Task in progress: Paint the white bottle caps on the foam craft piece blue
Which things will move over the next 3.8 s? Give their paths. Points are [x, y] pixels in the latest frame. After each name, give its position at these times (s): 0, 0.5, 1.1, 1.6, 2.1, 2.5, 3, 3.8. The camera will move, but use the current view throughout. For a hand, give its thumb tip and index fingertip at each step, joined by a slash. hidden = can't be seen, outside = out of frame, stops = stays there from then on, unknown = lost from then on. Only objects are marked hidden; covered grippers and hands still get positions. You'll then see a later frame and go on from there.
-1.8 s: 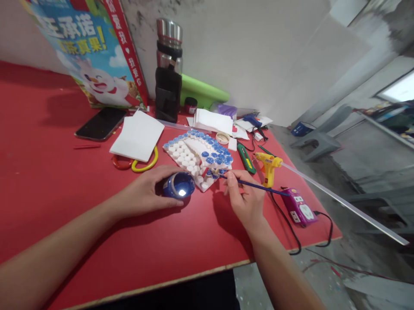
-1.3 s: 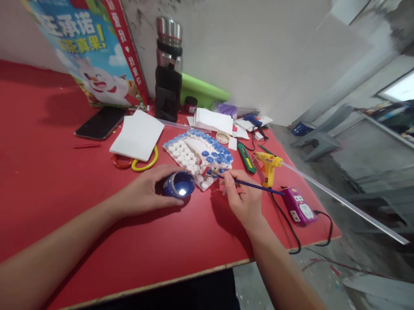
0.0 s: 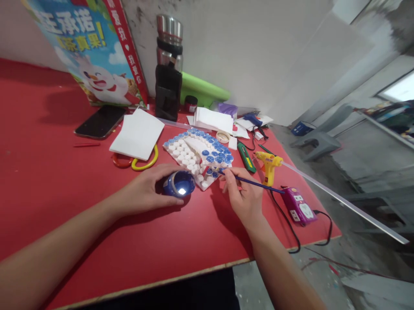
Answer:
small jar of blue paint: [180, 185] [180, 184] [180, 184] [180, 184] [178, 185] [174, 186] [173, 185] [175, 176]
blue-handled paintbrush: [250, 182] [248, 181] [247, 183] [248, 180] [270, 174] [257, 175] [260, 178] [273, 177]
left hand: [186, 202]/[188, 173] [187, 202]/[188, 173] [186, 202]/[187, 173] [187, 201]/[187, 173] [180, 201]/[186, 175] [177, 203]/[183, 175] [174, 200]/[180, 175] [221, 199]/[215, 185]
right hand: [227, 172]/[222, 177] [226, 172]/[221, 174] [223, 173]/[218, 175] [226, 172]/[221, 177] [261, 164]/[246, 179] [254, 165]/[242, 187] [253, 167]/[243, 190] [282, 157]/[262, 179]

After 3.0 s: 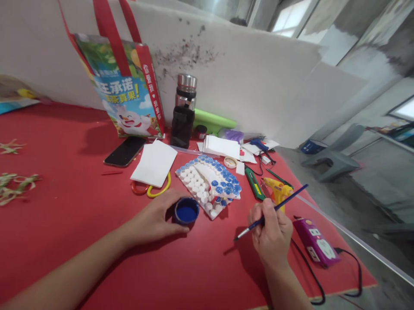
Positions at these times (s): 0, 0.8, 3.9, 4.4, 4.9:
blue-handled paintbrush: [271, 212] [285, 213] [282, 181] [284, 182] [291, 181]
left hand: [186, 229]/[192, 202] [233, 235]/[226, 216] unknown
right hand: [264, 200]/[255, 222] [292, 193]/[274, 214] [283, 167]/[262, 180] [285, 167]/[263, 180] [291, 166]/[271, 177]

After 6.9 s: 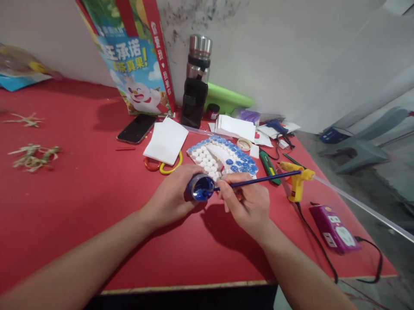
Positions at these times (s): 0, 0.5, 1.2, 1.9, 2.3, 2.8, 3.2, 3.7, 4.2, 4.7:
small jar of blue paint: [200, 188] [200, 188] [196, 183] [193, 177] stops
blue-handled paintbrush: [252, 181] [251, 182] [264, 177] [305, 175] [293, 177] [282, 180] stops
left hand: [202, 195]/[206, 174] [203, 196]/[205, 175] [202, 191]/[200, 173] [201, 187]/[196, 167] stops
right hand: [220, 183]/[222, 188] [220, 184]/[221, 188] [229, 179]/[231, 185] [280, 168]/[272, 179] [268, 174]/[260, 183] [256, 177]/[251, 185] [253, 178]/[249, 186] [258, 176]/[255, 186] [255, 178]/[251, 184] [253, 178]/[251, 186]

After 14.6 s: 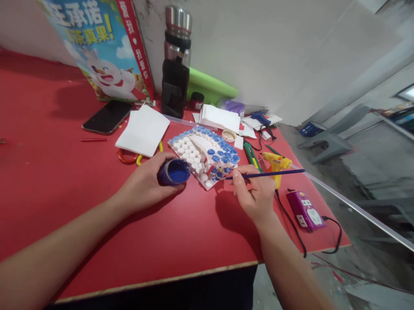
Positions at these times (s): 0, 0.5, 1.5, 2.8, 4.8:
blue-handled paintbrush: [259, 175] [258, 176] [260, 176] [275, 175] [283, 170]
left hand: [184, 183]/[179, 162] [184, 182]/[179, 161] [183, 183]/[180, 163] [182, 183]/[181, 164] [143, 174]/[141, 187]
right hand: [235, 172]/[231, 179] [234, 173]/[231, 180] [234, 173]/[230, 180] [252, 171]/[244, 182] [262, 165]/[254, 177]

